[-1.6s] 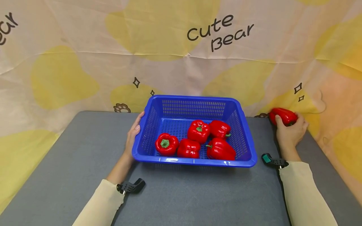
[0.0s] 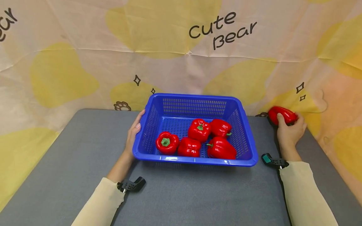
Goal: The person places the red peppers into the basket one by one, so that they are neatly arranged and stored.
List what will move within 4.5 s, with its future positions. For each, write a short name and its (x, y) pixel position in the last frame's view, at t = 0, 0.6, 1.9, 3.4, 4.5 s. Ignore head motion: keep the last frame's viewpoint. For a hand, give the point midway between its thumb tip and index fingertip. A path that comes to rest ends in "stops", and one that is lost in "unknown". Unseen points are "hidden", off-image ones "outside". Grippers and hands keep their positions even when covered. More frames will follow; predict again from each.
red bell pepper: (282, 116) (281, 115) (279, 115) (278, 115) (273, 95)
right hand: (288, 112) (287, 112) (285, 112) (283, 112) (280, 90)

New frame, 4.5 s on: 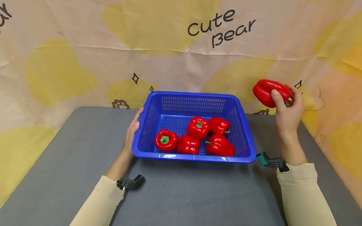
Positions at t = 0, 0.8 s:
red bell pepper: (271, 93) (260, 82)
right hand: (278, 88) (269, 74)

